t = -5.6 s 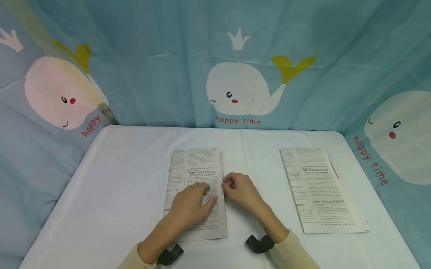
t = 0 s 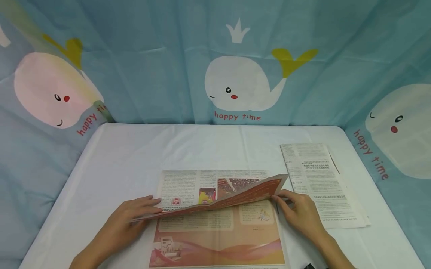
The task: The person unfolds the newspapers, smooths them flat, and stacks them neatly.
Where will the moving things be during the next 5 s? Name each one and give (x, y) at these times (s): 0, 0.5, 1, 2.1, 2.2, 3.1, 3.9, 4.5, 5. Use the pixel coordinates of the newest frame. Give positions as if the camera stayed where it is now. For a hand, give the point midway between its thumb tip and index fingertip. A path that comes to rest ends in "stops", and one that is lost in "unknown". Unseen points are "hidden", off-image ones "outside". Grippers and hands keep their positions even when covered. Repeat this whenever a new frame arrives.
folded Chinese newspaper: (215, 215) (217, 213) (216, 203) (218, 189) stops
left hand: (151, 220) (152, 211) (149, 194) (159, 159) (161, 158) (164, 162) (159, 173) (158, 184) (159, 188)
right hand: (271, 200) (271, 201) (272, 190) (265, 156) (264, 155) (261, 158) (255, 164) (253, 168) (245, 172)

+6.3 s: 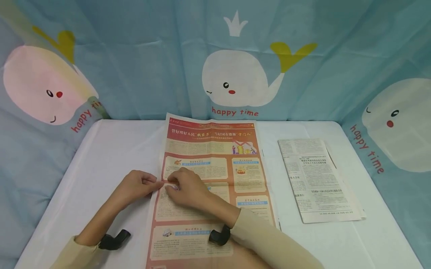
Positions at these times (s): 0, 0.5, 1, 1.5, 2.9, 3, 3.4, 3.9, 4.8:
left hand: (156, 188) (157, 189) (161, 190) (161, 189) (155, 194) (153, 194) (142, 195) (138, 196) (99, 193)
right hand: (162, 186) (159, 187) (161, 184) (164, 187) (166, 188) (170, 185) (203, 174) (248, 170) (297, 165)

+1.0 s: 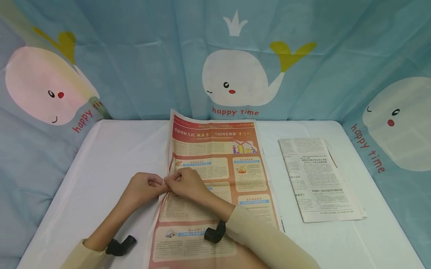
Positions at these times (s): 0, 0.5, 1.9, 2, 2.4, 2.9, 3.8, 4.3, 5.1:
folded Chinese newspaper: (215, 188) (216, 188) (215, 189) (213, 189) (205, 188) (205, 188) (211, 188) (219, 188) (204, 191)
left hand: (162, 190) (162, 189) (156, 193) (154, 194) (143, 194) (138, 195) (100, 193) (95, 192) (72, 196)
right hand: (162, 184) (164, 186) (167, 187) (171, 185) (203, 174) (247, 169) (297, 165) (314, 170) (311, 175)

